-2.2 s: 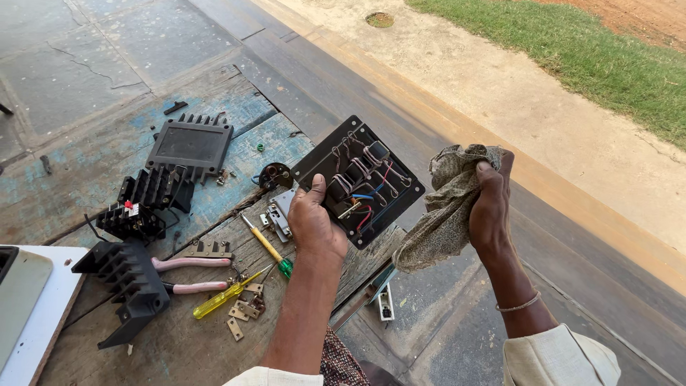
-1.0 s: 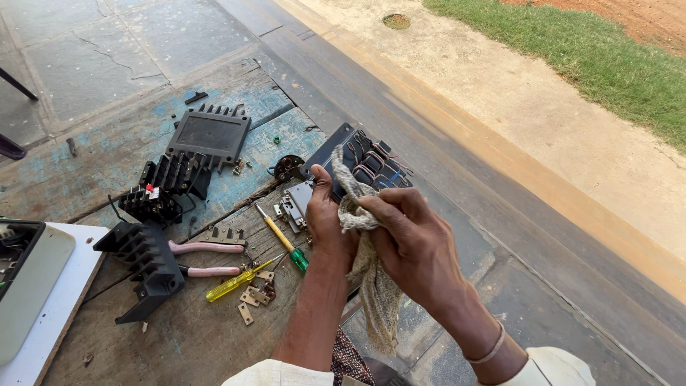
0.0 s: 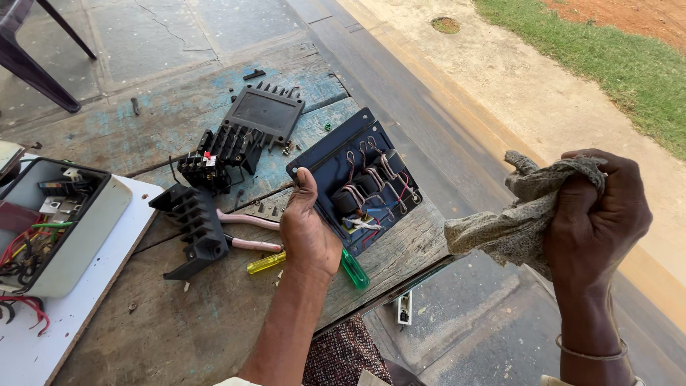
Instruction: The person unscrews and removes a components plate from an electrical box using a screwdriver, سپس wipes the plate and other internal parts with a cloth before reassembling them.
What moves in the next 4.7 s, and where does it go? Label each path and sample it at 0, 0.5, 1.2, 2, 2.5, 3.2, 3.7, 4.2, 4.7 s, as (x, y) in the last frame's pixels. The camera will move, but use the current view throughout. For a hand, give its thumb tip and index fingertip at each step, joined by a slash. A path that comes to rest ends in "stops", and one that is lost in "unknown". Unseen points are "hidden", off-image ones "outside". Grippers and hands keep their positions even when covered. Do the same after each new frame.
black plastic plate with coils and wires: (355, 182) (179, 269) (159, 294) (172, 302) (174, 302) (187, 320) (162, 321) (125, 318) (140, 304)
grey woven cloth rag: (520, 212) (394, 132) (210, 197) (210, 197) (210, 197) (210, 197) (210, 197) (269, 165) (278, 157)
left hand: (303, 171)/(325, 162) (96, 270)/(120, 251) (91, 303)/(123, 285) (93, 311)/(111, 285) (96, 308)/(115, 283) outside/(132, 304) (175, 372)/(110, 297) (112, 374)/(97, 299) (103, 344)/(111, 291)
right hand: (587, 178)/(568, 172) (449, 89)/(434, 97) (218, 231)/(222, 207) (204, 255)/(189, 255) (199, 264)/(187, 253) (215, 266)/(207, 252) (196, 269)/(185, 261) (283, 218)/(284, 201) (293, 213)/(290, 194)

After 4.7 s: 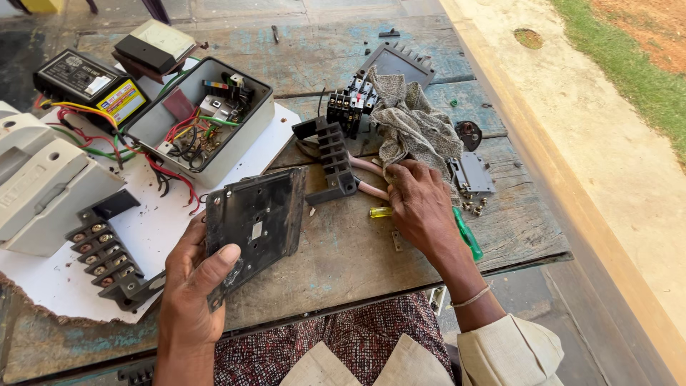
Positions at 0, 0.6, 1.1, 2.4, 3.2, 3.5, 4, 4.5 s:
black plastic plate with coils and wires: (255, 228) (275, 219) (283, 224) (244, 209) (229, 222) (227, 226) (229, 225) (237, 226)
grey woven cloth rag: (416, 129) (419, 110) (402, 93) (390, 106) stops
green-handled screwdriver with yellow shaft: (457, 216) (457, 216) (457, 216) (360, 234) (330, 255) (326, 255) (327, 255) (332, 253)
left hand: (228, 254)/(226, 209) (286, 250)/(255, 194) (306, 255)/(276, 197) (246, 188)/(241, 160) (236, 184)/(221, 159) (242, 193)/(233, 150) (228, 176)/(246, 154) (244, 184)/(252, 163)
right hand: (390, 187)/(390, 168) (435, 104)/(434, 103) (406, 133)/(402, 106) (379, 264)/(370, 239) (344, 276)/(340, 257) (341, 275)/(337, 256) (341, 274)/(339, 255) (347, 267)/(342, 249)

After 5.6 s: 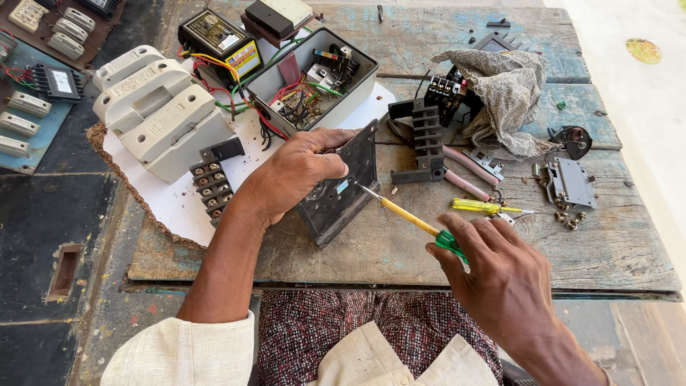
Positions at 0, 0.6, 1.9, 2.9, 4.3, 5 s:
green-handled screwdriver with yellow shaft: (423, 225) (429, 223) (422, 225) (399, 238) (405, 237) (409, 238)
left hand: (343, 171)/(366, 141) (344, 169)/(363, 139) (340, 167)/(361, 137) (334, 162)/(352, 129) (350, 163)/(373, 134) (352, 166)/(374, 134)
right hand: (433, 248)/(444, 217) (440, 240)/(449, 228) (425, 251)/(453, 211) (407, 263)/(425, 251) (416, 262)/(415, 234) (417, 262)/(438, 250)

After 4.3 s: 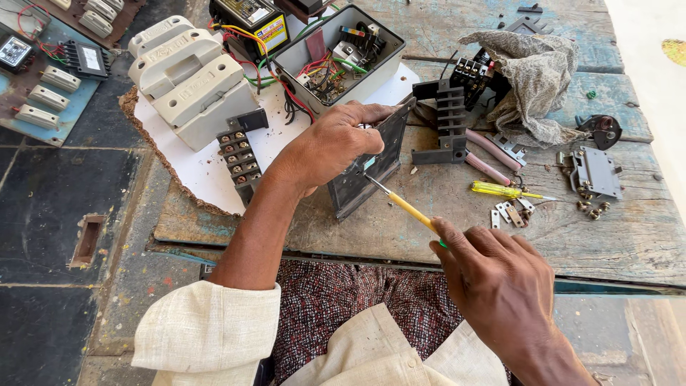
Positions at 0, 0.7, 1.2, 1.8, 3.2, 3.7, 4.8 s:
left hand: (380, 145)/(403, 119) (381, 148)/(404, 119) (383, 148)/(404, 115) (387, 149)/(406, 116) (389, 144)/(388, 126) (388, 147)/(390, 144) (379, 140)/(380, 140)
right hand: (437, 249)/(438, 221) (438, 249)/(460, 240) (449, 249)/(455, 240) (450, 246)/(457, 236) (448, 246)/(457, 236) (442, 245)/(455, 236) (437, 249)/(444, 240)

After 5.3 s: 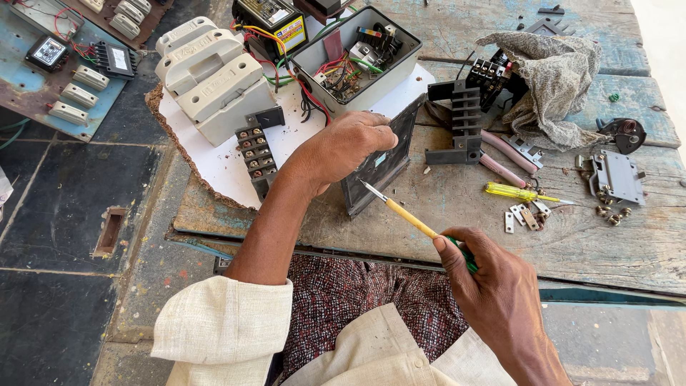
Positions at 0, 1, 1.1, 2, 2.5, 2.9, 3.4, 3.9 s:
black plastic plate with coils and wires: (381, 160) (394, 162) (402, 162) (411, 183) (379, 174) (361, 163) (373, 160) (374, 161)
green-handled screwdriver with yellow shaft: (428, 232) (461, 220) (464, 223) stops
small yellow tester screwdriver: (521, 193) (521, 193) (521, 193) (485, 190) (430, 209) (389, 209) stops
left hand: (394, 139)/(391, 152) (412, 157)/(401, 140) (421, 160)/(398, 138) (451, 182)/(408, 180) (422, 157)/(394, 166) (383, 136)/(380, 152) (395, 136)/(381, 154) (396, 135)/(390, 152)
right hand: (441, 246)/(447, 238) (457, 233)/(477, 220) (447, 229)/(470, 203) (493, 195)/(507, 190) (463, 229)/(442, 211) (409, 218)/(400, 226) (408, 216)/(399, 215) (409, 217)/(401, 214)

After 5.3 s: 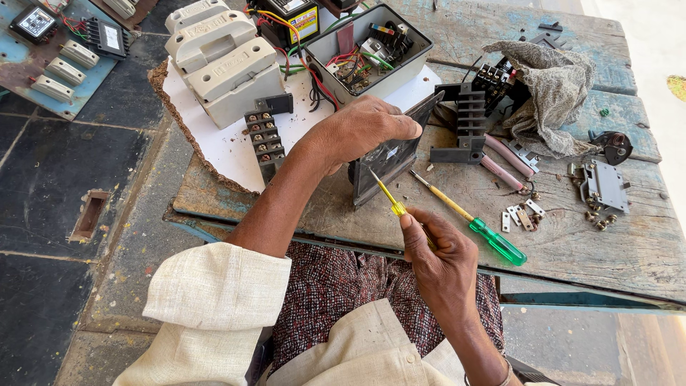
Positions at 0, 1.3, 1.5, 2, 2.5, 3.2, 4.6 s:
black plastic plate with coils and wires: (391, 153) (400, 165) (397, 165) (395, 167) (396, 171) stops
small yellow tester screwdriver: (396, 205) (414, 203) (413, 203) (412, 203) (415, 204) (418, 208) (421, 204)
left hand: (417, 130)/(408, 146) (428, 150)/(410, 163) (427, 147)/(416, 163) (427, 152)/(415, 162) (432, 153)/(402, 166) (438, 151)/(400, 165) (440, 151)/(396, 172)
right hand: (405, 223)/(405, 212) (418, 206)/(417, 204) (413, 209)/(415, 199) (407, 210)/(410, 199) (413, 212)/(415, 199) (424, 203)/(418, 214) (407, 210)/(412, 188)

